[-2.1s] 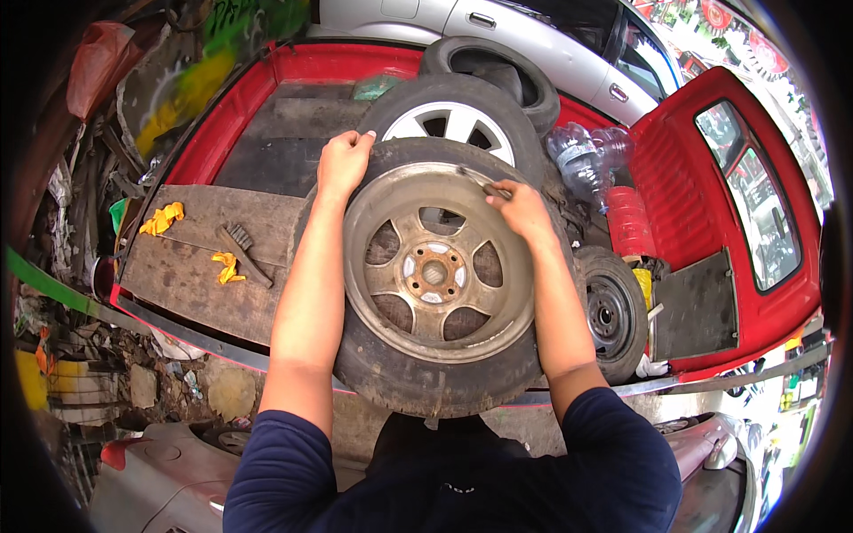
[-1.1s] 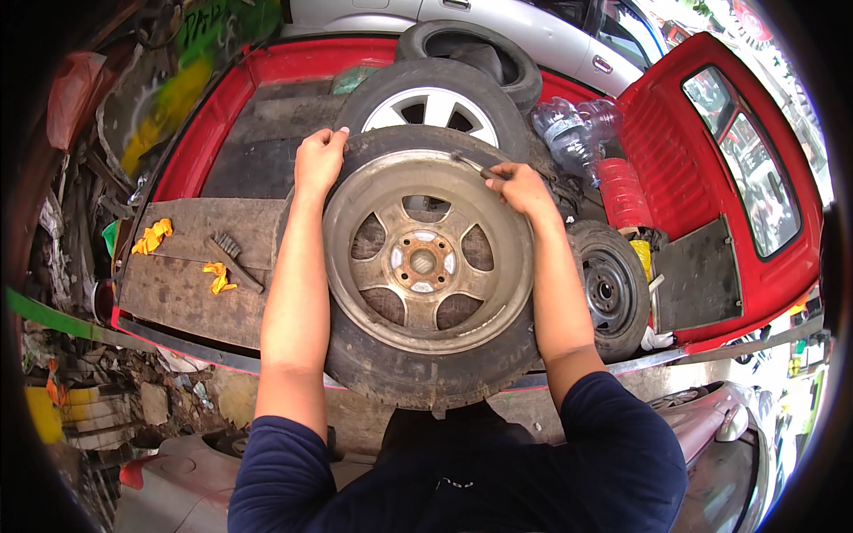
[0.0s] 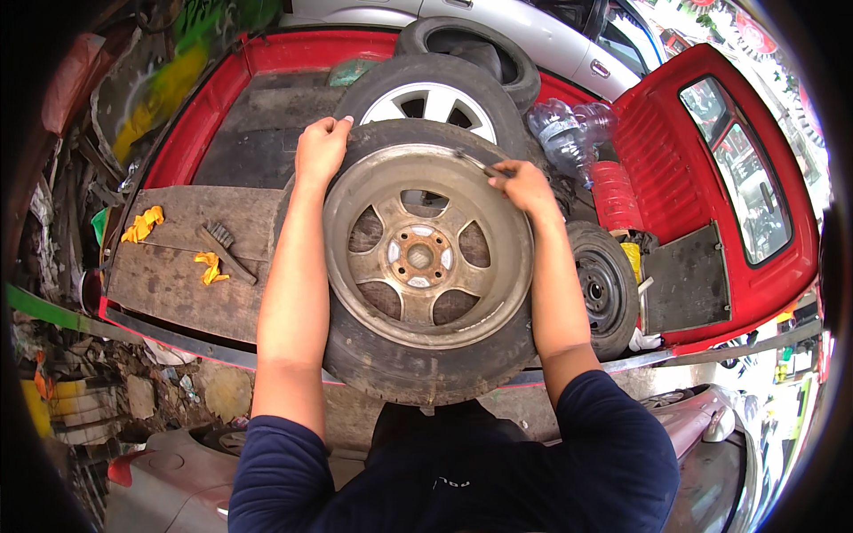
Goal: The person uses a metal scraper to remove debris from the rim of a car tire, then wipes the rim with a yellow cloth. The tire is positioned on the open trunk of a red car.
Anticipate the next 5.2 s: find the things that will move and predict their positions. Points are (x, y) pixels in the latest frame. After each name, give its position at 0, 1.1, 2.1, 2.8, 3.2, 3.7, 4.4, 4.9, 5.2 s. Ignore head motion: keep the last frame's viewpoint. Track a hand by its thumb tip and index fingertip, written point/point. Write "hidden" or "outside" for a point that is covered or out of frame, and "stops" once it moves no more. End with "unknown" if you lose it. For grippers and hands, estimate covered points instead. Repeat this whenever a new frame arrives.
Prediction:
small metal scraper brush: (480, 165) (475, 166) (469, 166) (481, 165) (477, 162) (481, 163) (476, 163) (486, 167) (499, 172)
left hand: (348, 119)/(342, 140) (350, 121)/(344, 141) (352, 126)/(346, 147) (351, 121)/(346, 141) (350, 122)/(345, 141) (353, 123)/(347, 143) (351, 122)/(347, 142) (354, 120)/(350, 140) (365, 122)/(357, 141)
right hand: (488, 181)/(492, 167) (484, 183)/(488, 169) (483, 184)/(489, 172) (489, 177)/(495, 170) (484, 175)/(488, 167) (488, 177)/(491, 168) (488, 181)/(491, 165) (498, 184)/(498, 167) (510, 187)/(513, 170)

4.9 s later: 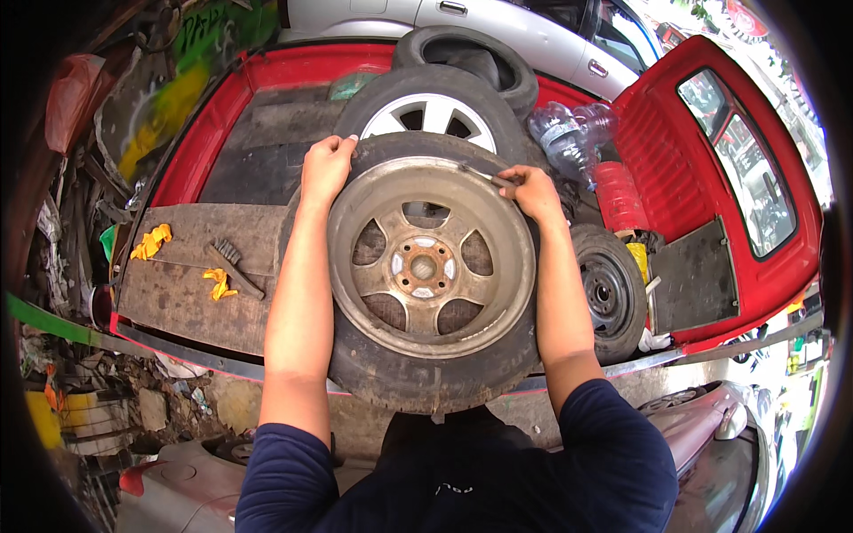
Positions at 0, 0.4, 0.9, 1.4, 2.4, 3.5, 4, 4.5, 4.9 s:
small metal scraper brush: (485, 176) (498, 180) (495, 177) (492, 183) (501, 188) (475, 182) (506, 195) (502, 190) (479, 177)
left hand: (352, 136)/(350, 156) (363, 137)/(357, 156) (388, 145)/(379, 164) (384, 148)/(375, 169) (381, 148)/(372, 168) (375, 145)/(368, 162) stops
right hand: (498, 193)/(497, 175) (510, 195)/(512, 177) (510, 193)/(508, 177) (517, 211)/(504, 188) (523, 220)/(510, 196) (489, 197)/(493, 185) (516, 203)/(519, 200) (512, 201)/(515, 199) (491, 192)/(496, 190)

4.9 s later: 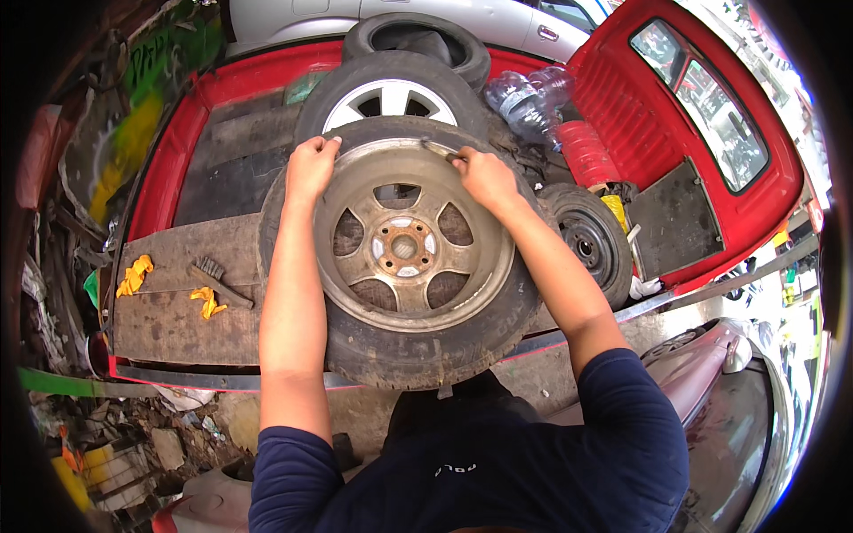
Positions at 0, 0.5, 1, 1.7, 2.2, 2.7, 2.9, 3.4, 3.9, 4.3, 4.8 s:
small metal scraper brush: (444, 151) (443, 152) (483, 170) (473, 165) (480, 171) (463, 160) (478, 172) (476, 168) (469, 167) (455, 159) (449, 157)
left hand: (338, 138)/(331, 158) (339, 139)/(332, 158) (360, 149)/(353, 163) (366, 155)/(357, 167) (364, 156)/(356, 166) (365, 155)/(357, 165) (369, 155)/(361, 164) (366, 155)/(358, 164) (352, 159)/(347, 170) (355, 140)/(352, 152) (340, 155)/(337, 164)
right hand: (458, 163)/(463, 161) (456, 162)/(461, 158) (491, 181)/(492, 170) (484, 177)/(485, 167) (491, 184)/(491, 172) (478, 175)/(476, 163) (490, 187)/(487, 171) (487, 183)/(486, 169) (483, 185)/(479, 171) (473, 175)/(466, 162) (469, 175)/(462, 161)

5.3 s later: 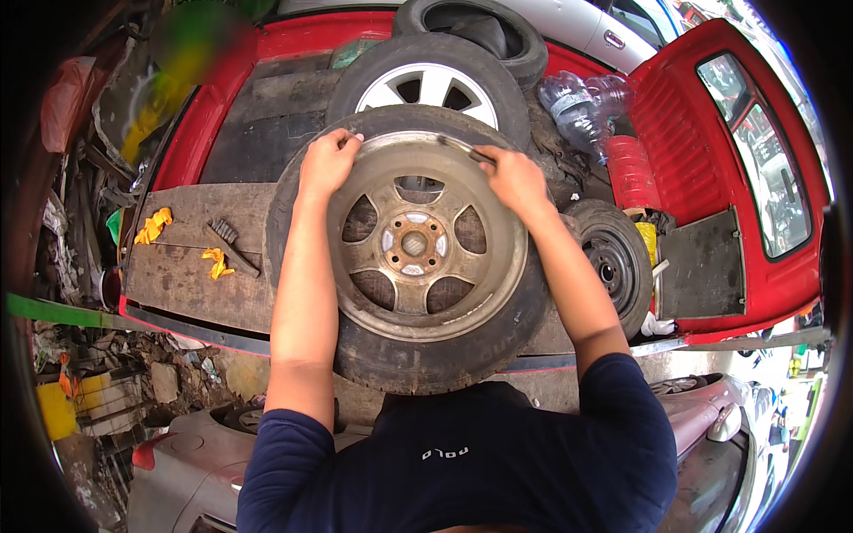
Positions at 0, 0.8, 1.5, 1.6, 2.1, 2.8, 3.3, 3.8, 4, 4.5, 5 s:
small metal scraper brush: (465, 149) (464, 151) (449, 153) (464, 141) (452, 146) (458, 146) (458, 154) (456, 148) (475, 153) (497, 156) (506, 168)
left hand: (358, 137)/(353, 143) (339, 132)/(337, 141) (333, 130)/(332, 141) (334, 131)/(332, 141) (339, 131)/(336, 141) (345, 131)/(340, 141) (347, 130)/(341, 141) (348, 129)/(343, 141) (349, 130)/(344, 141) (352, 132)/(348, 143) (362, 137)/(357, 147)
right hand: (485, 167)/(479, 151) (480, 166)/(477, 151) (465, 157)/(464, 151) (478, 149)/(477, 142) (467, 153)/(465, 144) (470, 156)/(474, 145) (470, 172)/(473, 150) (471, 165)/(474, 148) (484, 165)/(486, 153) (508, 161)/(510, 159) (521, 171)/(517, 164)

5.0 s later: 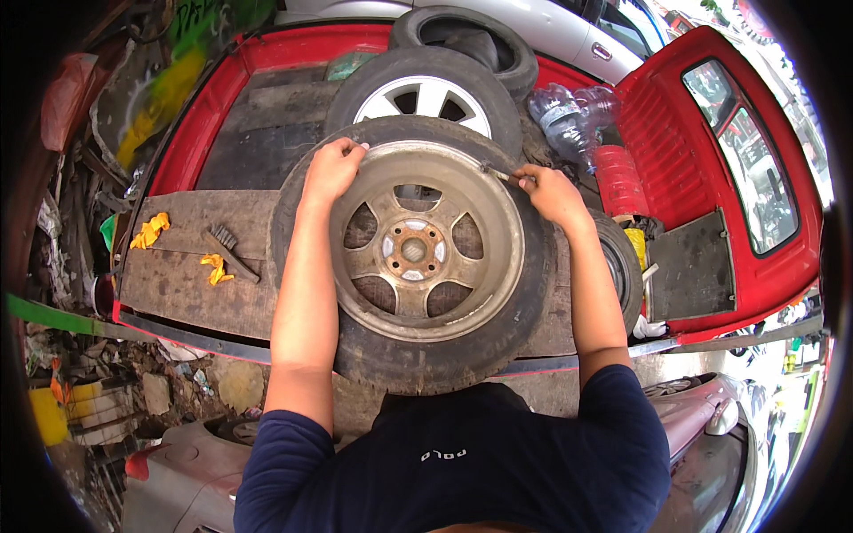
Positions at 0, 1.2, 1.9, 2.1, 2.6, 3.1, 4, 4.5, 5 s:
small metal scraper brush: (501, 176) (503, 183) (509, 190) (513, 202) (516, 204) (515, 202) (491, 175) (490, 171) (514, 194)
left hand: (364, 145)/(358, 155) (395, 166)/(387, 173) (386, 176)/(391, 169) (388, 180)/(394, 161) (384, 163)/(387, 146) (391, 172)/(390, 166) (389, 158)/(382, 162) (379, 154)/(376, 157) (386, 154)/(381, 155)
right hand: (515, 179)/(511, 172) (519, 198)/(516, 189) (523, 203)/(520, 193) (526, 212)/(522, 202) (528, 217)/(525, 207) (526, 212)/(524, 202) (507, 190)/(504, 180) (508, 187)/(503, 176) (526, 203)/(522, 192)

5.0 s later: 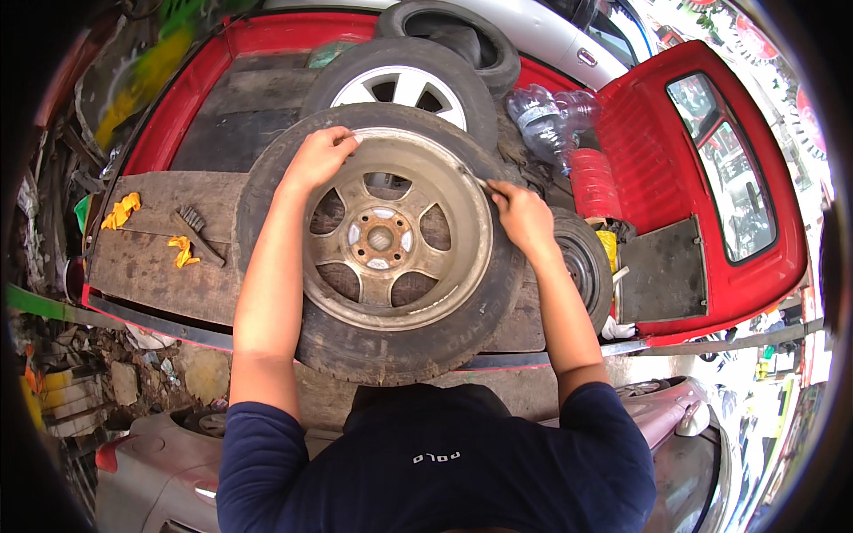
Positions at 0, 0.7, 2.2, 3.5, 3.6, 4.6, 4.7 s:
small metal scraper brush: (485, 187) (464, 167) (462, 159) (486, 197) (488, 201) (499, 232) (496, 215)
left hand: (359, 140)/(353, 141) (359, 144)/(352, 146) (350, 144)/(342, 144) (387, 173)/(380, 170) (388, 175)/(381, 173) (436, 195)/(431, 191) (433, 194)/(430, 192)
right hand: (497, 197)/(494, 185) (481, 183)/(475, 172) (475, 171)/(474, 161) (500, 211)/(500, 202) (501, 216)/(501, 207) (504, 252)/(510, 235) (501, 234)/(506, 222)

